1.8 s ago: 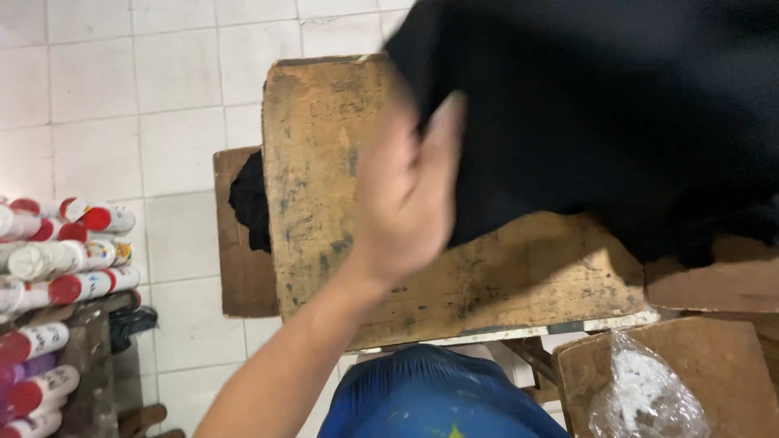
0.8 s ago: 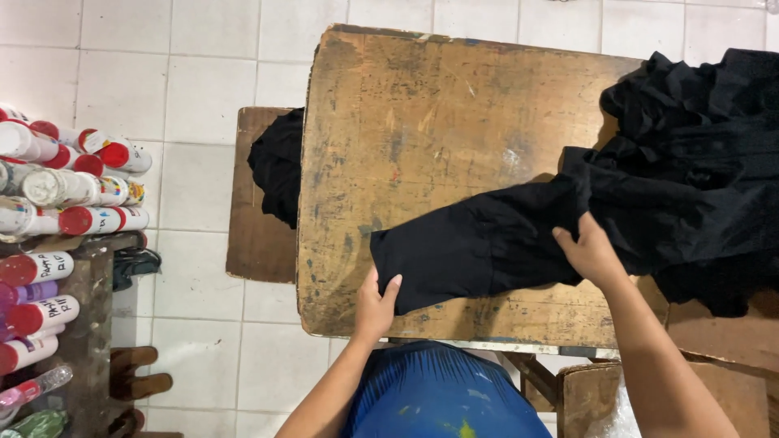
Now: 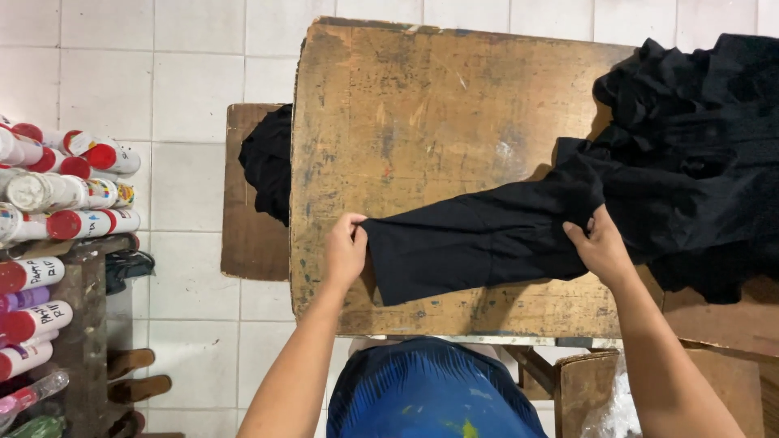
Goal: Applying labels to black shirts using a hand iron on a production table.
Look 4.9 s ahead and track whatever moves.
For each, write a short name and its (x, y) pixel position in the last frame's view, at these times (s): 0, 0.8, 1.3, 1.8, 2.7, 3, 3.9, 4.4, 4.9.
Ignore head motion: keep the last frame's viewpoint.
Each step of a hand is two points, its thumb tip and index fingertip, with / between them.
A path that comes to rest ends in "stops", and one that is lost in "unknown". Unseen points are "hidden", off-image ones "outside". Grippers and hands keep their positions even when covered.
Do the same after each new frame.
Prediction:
black shirt: (627, 213) (618, 214) (614, 217) (628, 219) (622, 207) (621, 207) (616, 209) (609, 218) (608, 220)
left hand: (365, 234)/(370, 222) (407, 293)/(400, 290) (386, 302)/(372, 284) (440, 287)/(436, 246) (438, 294)/(442, 259) (434, 279)/(433, 242) (378, 262)/(372, 267) (363, 271)/(363, 269) (401, 273)/(399, 276)
right hand: (566, 222)/(579, 190) (556, 218)/(574, 182) (564, 222)/(573, 194) (572, 231)/(590, 201) (474, 185)/(484, 183) (465, 199)/(464, 189) (453, 267)/(450, 254) (409, 274)/(417, 269) (399, 294)/(398, 281)

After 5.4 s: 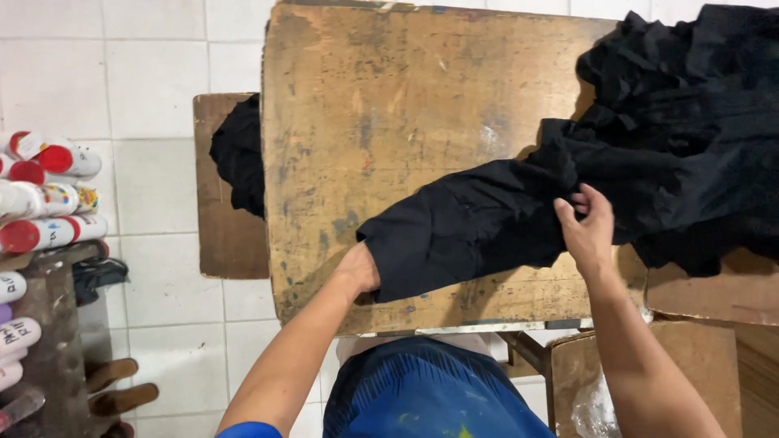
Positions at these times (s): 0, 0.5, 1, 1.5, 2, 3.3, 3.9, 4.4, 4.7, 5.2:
left hand: (411, 254)/(409, 254) (389, 266)/(389, 263) (388, 269)/(389, 263) (382, 280)/(383, 271) (372, 287)/(375, 276) (370, 294)/(374, 274) (383, 296)/(388, 272) (379, 300)/(383, 273) (379, 300)/(379, 262) (364, 287)/(359, 254)
right hand: (558, 202)/(581, 189) (556, 188)/(558, 189) (549, 198)/(551, 161) (551, 197)/(547, 185) (445, 190)/(449, 176) (543, 236)/(556, 241) (528, 251)/(541, 225) (424, 281)/(429, 242) (418, 283)/(416, 248) (392, 298)/(384, 261)

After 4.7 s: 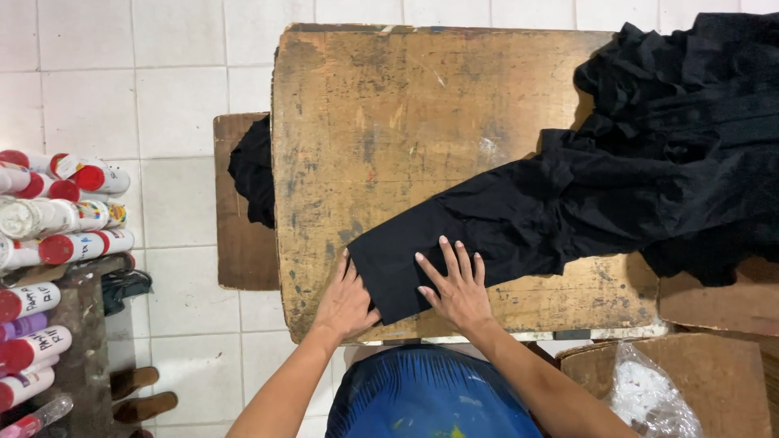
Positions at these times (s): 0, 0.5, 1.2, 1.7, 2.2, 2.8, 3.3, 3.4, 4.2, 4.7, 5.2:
black shirt: (602, 201) (607, 203) (605, 203) (603, 205) (604, 201) (603, 202) (607, 200) (607, 202) (618, 190) stops
left hand: (384, 308)/(384, 271) (368, 295)/(363, 262) (420, 225)/(413, 216) (412, 219)/(399, 215) (380, 225)/(363, 224) (388, 290)/(377, 254) (395, 299)/(370, 250) (391, 306)/(358, 251) (392, 320)/(383, 278) (322, 361)/(306, 325) (351, 372)/(338, 358)
right hand: (421, 291)/(418, 257) (396, 306)/(387, 270) (392, 307)/(384, 273) (398, 288)/(396, 251) (380, 302)/(369, 265) (391, 299)/(391, 249) (404, 295)/(412, 243) (404, 295)/(412, 244) (405, 306)/(407, 261) (453, 338)/(465, 304) outside/(539, 431)

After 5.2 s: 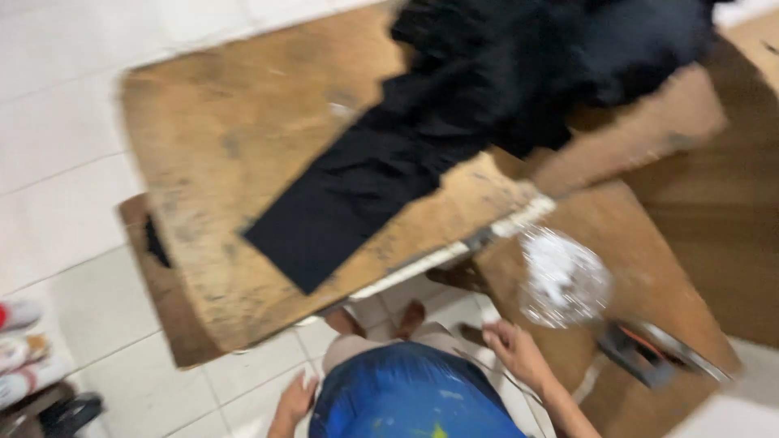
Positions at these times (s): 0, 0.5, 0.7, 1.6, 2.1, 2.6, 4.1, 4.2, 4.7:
small printed label: hidden hidden hidden hidden (573, 296) (507, 283) (294, 241) stops
left hand: (318, 373)/(305, 370) (382, 354)/(371, 341) (364, 371)/(354, 362) (371, 380)/(357, 373) (365, 372)/(353, 363) (358, 332)/(359, 316) (279, 276)/(269, 264) (284, 279)/(264, 259) (318, 262)/(282, 241)
right hand: (490, 336)/(485, 332) (557, 297)/(562, 292) (557, 298)/(564, 292) (548, 293)/(557, 303) (571, 304)/(571, 303) (517, 295)/(516, 295) (302, 245)/(290, 230) stops

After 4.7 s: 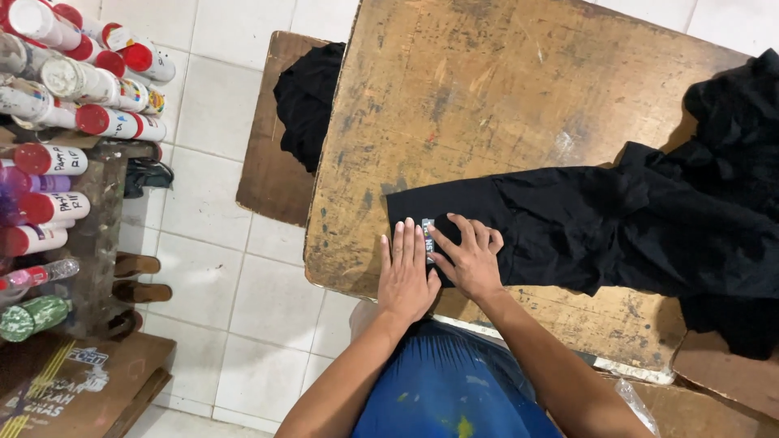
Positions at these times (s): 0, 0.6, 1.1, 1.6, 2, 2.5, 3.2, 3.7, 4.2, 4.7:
left hand: (434, 273)/(419, 229) (434, 273)/(418, 228) (434, 273)/(418, 228) (434, 274)/(418, 228) (434, 273)/(418, 228) (373, 283)/(350, 248) (378, 290)/(365, 258) stops

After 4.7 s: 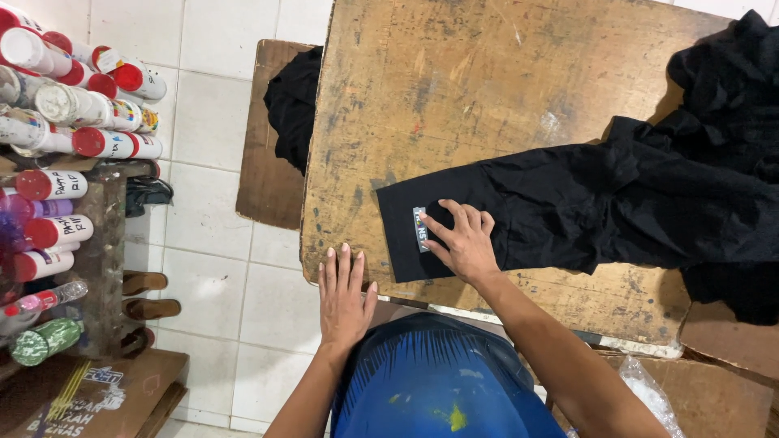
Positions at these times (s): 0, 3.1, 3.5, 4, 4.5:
hand iron: hidden hidden outside (462, 315) (459, 295)
left hand: (374, 285)/(361, 254) (404, 268)/(418, 237) (408, 270)/(421, 240) (407, 269)/(421, 238) (402, 264)/(420, 229)

